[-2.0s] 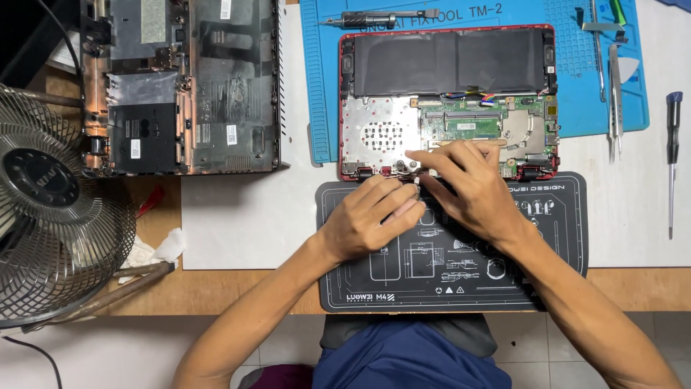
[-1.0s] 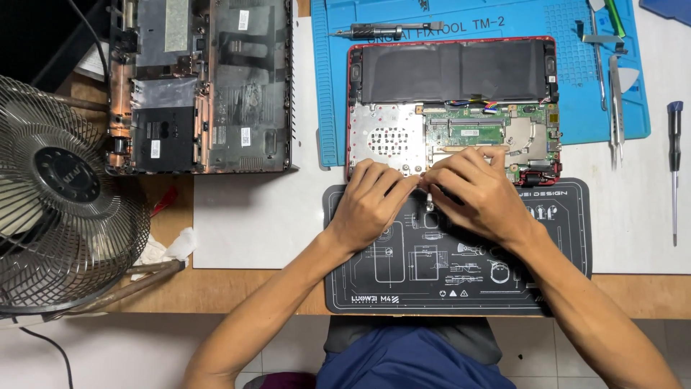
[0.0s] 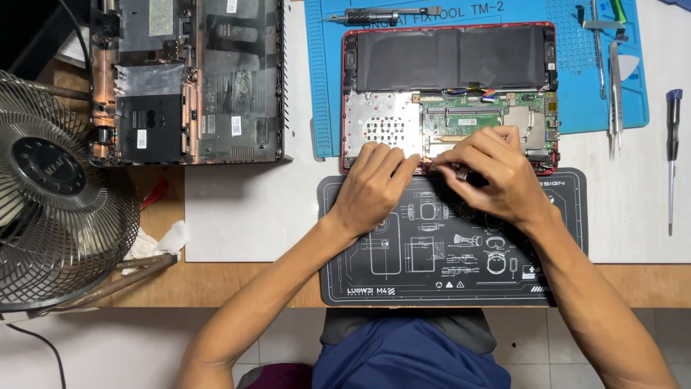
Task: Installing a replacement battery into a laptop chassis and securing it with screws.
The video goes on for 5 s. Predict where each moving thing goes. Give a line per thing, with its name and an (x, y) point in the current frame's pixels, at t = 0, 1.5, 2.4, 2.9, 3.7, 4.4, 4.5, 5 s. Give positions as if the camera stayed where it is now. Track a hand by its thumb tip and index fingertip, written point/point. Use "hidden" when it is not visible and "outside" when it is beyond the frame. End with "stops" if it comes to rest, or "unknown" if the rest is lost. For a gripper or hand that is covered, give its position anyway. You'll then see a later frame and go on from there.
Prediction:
left hand: (412, 161)/(416, 158) (424, 164)/(426, 144) (396, 173)/(389, 168) (390, 174)/(387, 168) stops
right hand: (439, 166)/(440, 164) (432, 171)/(435, 167) (425, 173)/(429, 160) (424, 173)/(428, 161) (424, 176)/(429, 161) (422, 176)/(426, 160) (420, 177)/(425, 156) (425, 174)/(427, 145)

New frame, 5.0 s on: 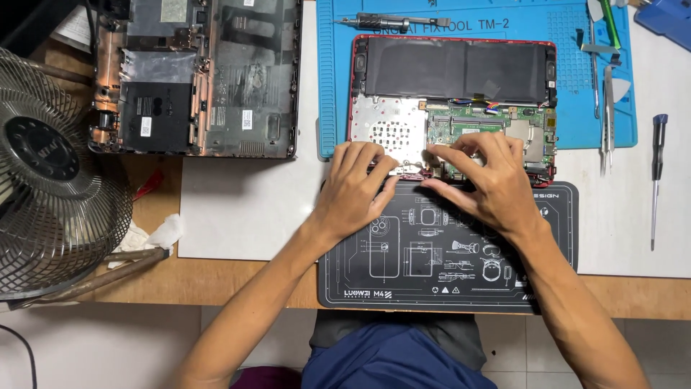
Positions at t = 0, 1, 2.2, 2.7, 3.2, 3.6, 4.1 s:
black laptop bottom cover: (199, 71) (199, 71) (199, 71) (199, 71) (199, 71) (199, 71) (191, 51)
left hand: (394, 175)/(393, 167) (396, 175)/(395, 168) (401, 178)/(396, 168) (400, 175)/(395, 166) (395, 168)/(390, 162) (252, 173)/(272, 145) (196, 162)/(217, 141)
right hand: (429, 179)/(433, 150) (423, 180)/(439, 150) (431, 180)/(438, 152) (431, 178)/(439, 152) (449, 165)/(454, 148) (443, 168)/(444, 162) (443, 169)/(444, 165)

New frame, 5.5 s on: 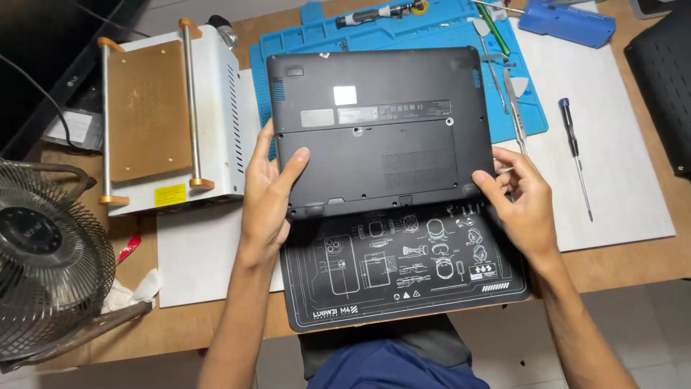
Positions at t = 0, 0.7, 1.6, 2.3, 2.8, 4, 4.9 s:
black access panel with foil lining: (369, 162) (363, 159) (364, 150) (361, 150) (351, 149) (471, 62) (603, 149)
left hand: (299, 143)/(282, 106) (299, 146)/(281, 118) (299, 144)/(288, 123) (335, 190)/(324, 194) (336, 187)/(330, 180) (334, 190)/(330, 170) (344, 194)/(336, 175)
right hand: (477, 175)/(489, 150) (454, 193)/(481, 141) (459, 185)/(480, 142) (462, 184)/(479, 143) (377, 193)/(369, 149) (518, 14)/outside (634, 130)/(640, 112)

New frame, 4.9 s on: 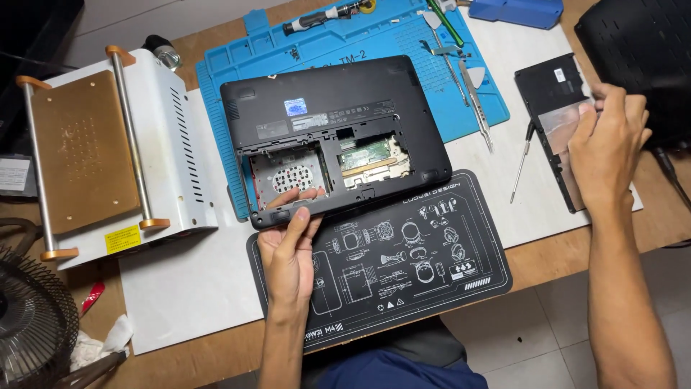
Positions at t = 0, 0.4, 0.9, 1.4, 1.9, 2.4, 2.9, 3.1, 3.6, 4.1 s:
red laptop chassis: (333, 162) (333, 162) (333, 162) (333, 162) (333, 162) (333, 162) (333, 162) (333, 162) (330, 150) (336, 110)
black laptop bottom cover: (333, 138) (337, 139) (335, 136) (332, 131) (332, 131) (336, 136) (336, 138) (338, 138) (331, 142) (328, 95)
left hand: (306, 211)/(297, 192) (305, 211)/(294, 189) (259, 203)/(249, 181) (249, 188)/(237, 175) (248, 192)/(237, 177) (249, 195)/(245, 182) (274, 206)/(262, 189) (327, 216)/(320, 192) (315, 204)/(322, 194) (316, 136)/(302, 107)
right hand: (589, 110)/(593, 91) (417, 202)/(430, 147) (413, 190)/(421, 151) (411, 189)/(423, 146) (413, 190)/(421, 148) (410, 189)/(426, 145) (406, 195)/(424, 147) (406, 196)/(425, 146) (425, 189)/(427, 141) (442, 90)/(445, 73)

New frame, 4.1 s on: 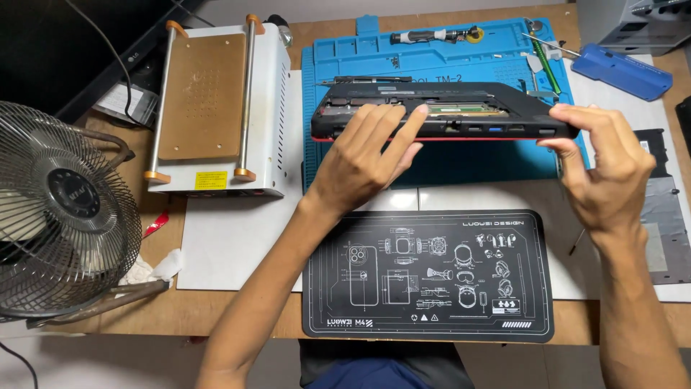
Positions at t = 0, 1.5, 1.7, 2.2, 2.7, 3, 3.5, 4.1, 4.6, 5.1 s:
red laptop chassis: (443, 121) (442, 114) (444, 115) (440, 112) (436, 110) (439, 110) (438, 117) (431, 132) (420, 151) (423, 144)
black laptop bottom cover: (441, 106) (442, 99) (444, 100) (441, 98) (437, 97) (439, 96) (436, 104) (431, 122) (421, 143) (423, 137)
left hand: (419, 139)/(422, 109) (431, 121)/(427, 99) (401, 131)/(392, 101) (366, 120)/(361, 95) (362, 112)/(361, 98) (365, 114)/(362, 96) (320, 125)/(328, 106) (311, 108)/(342, 112) (336, 123)/(334, 123) (332, 122)/(324, 122)
right hand: (548, 130)/(557, 115) (465, 126)/(475, 101) (463, 131)/(473, 107) (465, 125)/(475, 100) (464, 125)/(475, 99) (464, 123)/(474, 98) (461, 133)/(471, 109) (453, 169)/(464, 142) (444, 204)/(485, 163) (528, 154)/(533, 135)

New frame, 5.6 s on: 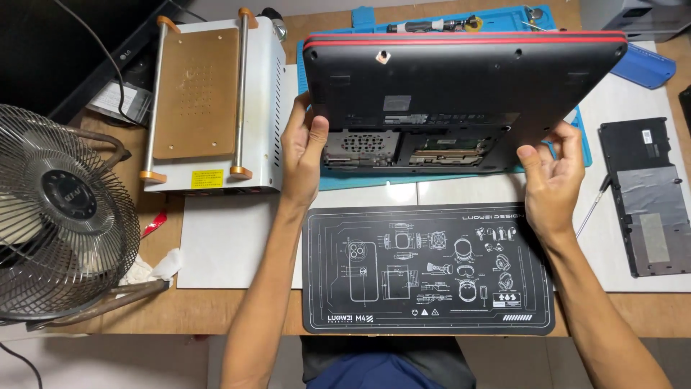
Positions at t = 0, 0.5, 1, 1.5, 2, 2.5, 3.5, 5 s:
red laptop chassis: (448, 103) (453, 112) (456, 166) (455, 139) (451, 114) (448, 109) (428, 124) (416, 138)
black laptop bottom cover: (448, 108) (451, 129) (454, 176) (454, 154) (449, 128) (445, 123) (428, 126) (416, 136)
left hand: (322, 114)/(326, 85) (337, 123)/(322, 103) (345, 175)/(327, 152) (340, 147)/(318, 123) (328, 130)/(317, 115) (326, 130)/(323, 123) (324, 141)/(315, 128) (329, 153)/(318, 111)
right hand: (524, 145)/(543, 126) (524, 149)/(561, 110) (556, 184)/(594, 161) (563, 159)/(599, 123) (533, 144)/(564, 107) (492, 157)/(521, 134) (496, 157)/(542, 122) (487, 152)/(515, 118)

